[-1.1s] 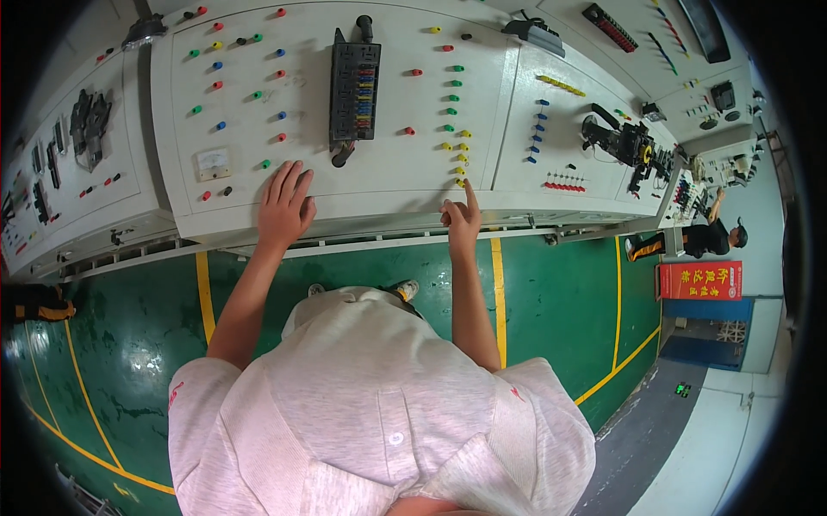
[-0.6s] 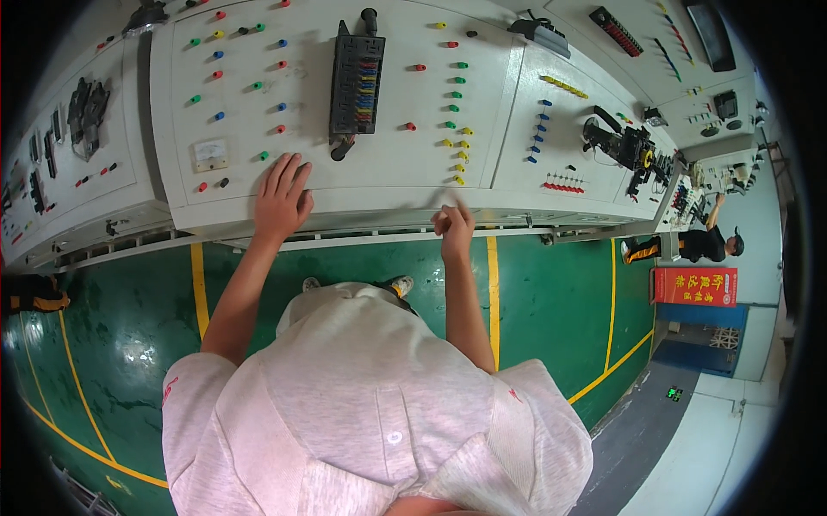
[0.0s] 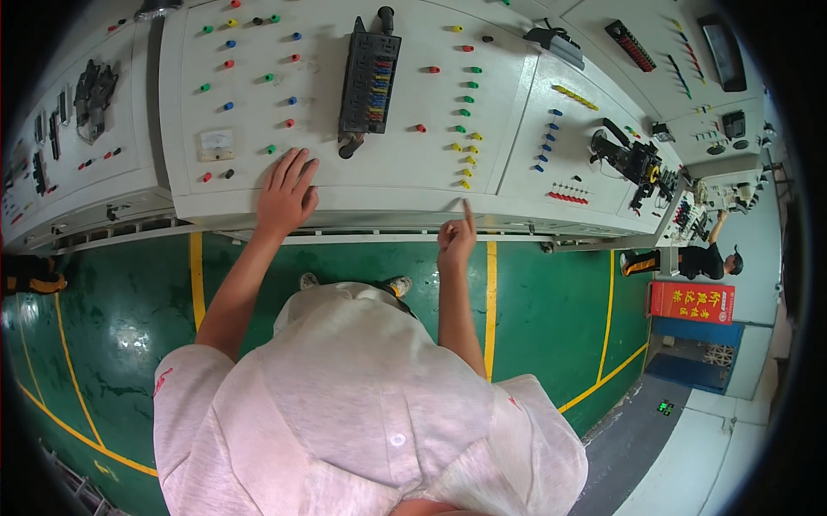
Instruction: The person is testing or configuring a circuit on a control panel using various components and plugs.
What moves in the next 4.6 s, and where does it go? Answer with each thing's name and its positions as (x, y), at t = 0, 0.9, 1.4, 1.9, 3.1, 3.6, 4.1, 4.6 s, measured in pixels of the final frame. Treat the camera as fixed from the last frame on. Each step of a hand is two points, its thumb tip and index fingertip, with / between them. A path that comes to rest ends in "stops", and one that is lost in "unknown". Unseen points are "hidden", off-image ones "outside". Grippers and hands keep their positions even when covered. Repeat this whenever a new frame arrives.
left hand: (311, 186)/(317, 160) (311, 186)/(316, 161) (312, 185)/(317, 160) (312, 188)/(316, 163) (303, 186)/(305, 164) (297, 169)/(287, 175) (289, 160)/(280, 165) (292, 329)/(292, 329)
right hand: (455, 222)/(465, 200) (454, 216)/(455, 200) (461, 201)/(465, 188) (458, 195)/(466, 193) (454, 185)/(462, 189) (461, 179)/(463, 190) (455, 174)/(459, 181) (438, 159)/(443, 162)

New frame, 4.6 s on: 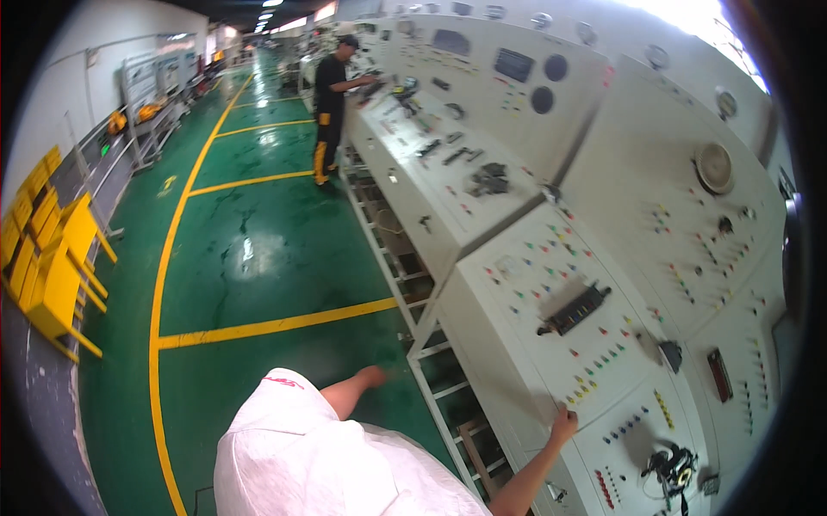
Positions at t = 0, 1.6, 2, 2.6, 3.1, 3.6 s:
left hand: (385, 379)/(381, 380) (314, 427)/(315, 431) (323, 419)/(321, 421) (340, 406)/(336, 406) (356, 396)/(353, 396) (495, 291)/(496, 285)
right hand: (566, 405)/(564, 414) (593, 398)/(605, 393) (584, 404)/(600, 394) (587, 404)/(602, 399) (594, 419)/(612, 413) (597, 399)/(617, 402)

